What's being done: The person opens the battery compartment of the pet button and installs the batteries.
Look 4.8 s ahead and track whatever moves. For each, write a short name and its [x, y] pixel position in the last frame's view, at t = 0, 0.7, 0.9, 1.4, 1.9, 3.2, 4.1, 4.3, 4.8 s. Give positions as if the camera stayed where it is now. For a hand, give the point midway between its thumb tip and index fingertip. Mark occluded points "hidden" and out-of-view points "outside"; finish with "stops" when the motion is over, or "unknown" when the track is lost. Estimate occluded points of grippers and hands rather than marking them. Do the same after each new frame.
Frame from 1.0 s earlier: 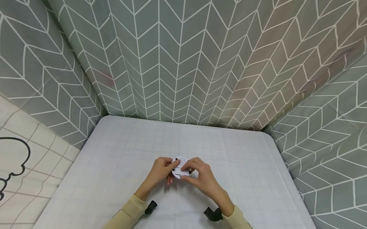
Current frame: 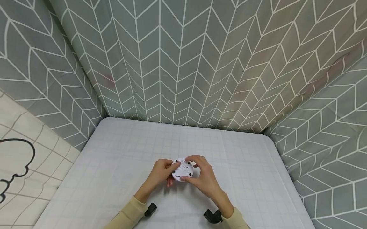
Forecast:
right hand: [182, 170] [182, 173] [182, 173] [182, 172] [182, 171] [181, 178] [182, 171] stops

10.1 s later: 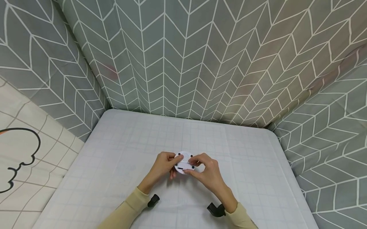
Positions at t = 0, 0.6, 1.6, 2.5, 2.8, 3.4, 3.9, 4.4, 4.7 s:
right hand: [186, 169] [185, 170] [184, 165] [184, 160] [184, 160] stops

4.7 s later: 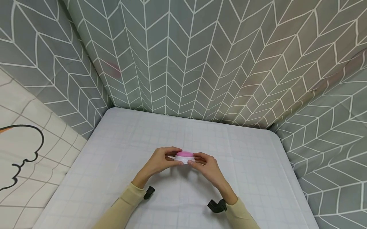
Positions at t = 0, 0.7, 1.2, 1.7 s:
pink and white pet button: [184, 158] [183, 162] [182, 164] [182, 166]
left hand: [181, 159] [180, 163] [180, 166] [180, 167]
right hand: [189, 160] [186, 164] [185, 166] [185, 169]

